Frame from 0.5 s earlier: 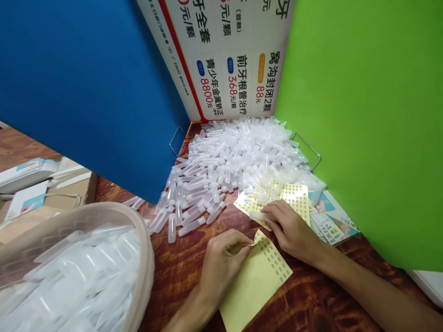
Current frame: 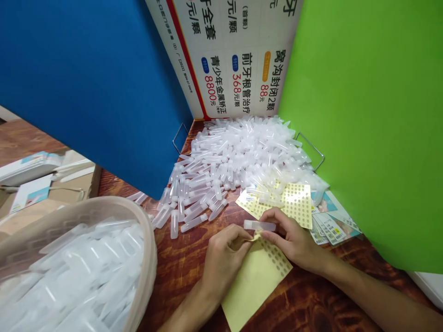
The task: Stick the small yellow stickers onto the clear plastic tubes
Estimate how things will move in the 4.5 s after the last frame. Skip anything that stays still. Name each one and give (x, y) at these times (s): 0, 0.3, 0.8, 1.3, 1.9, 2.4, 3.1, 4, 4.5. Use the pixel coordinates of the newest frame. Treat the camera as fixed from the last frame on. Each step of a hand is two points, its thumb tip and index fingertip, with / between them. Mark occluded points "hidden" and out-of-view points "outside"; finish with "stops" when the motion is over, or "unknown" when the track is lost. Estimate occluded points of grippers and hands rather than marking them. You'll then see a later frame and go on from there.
left hand: (250, 240)/(252, 243) (253, 235)/(255, 236) (248, 229)/(252, 235) (241, 223)/(244, 228) (240, 227)/(242, 234) (241, 229)/(243, 237) (243, 228)/(245, 234) (243, 227)/(244, 235) (249, 232)/(250, 231)

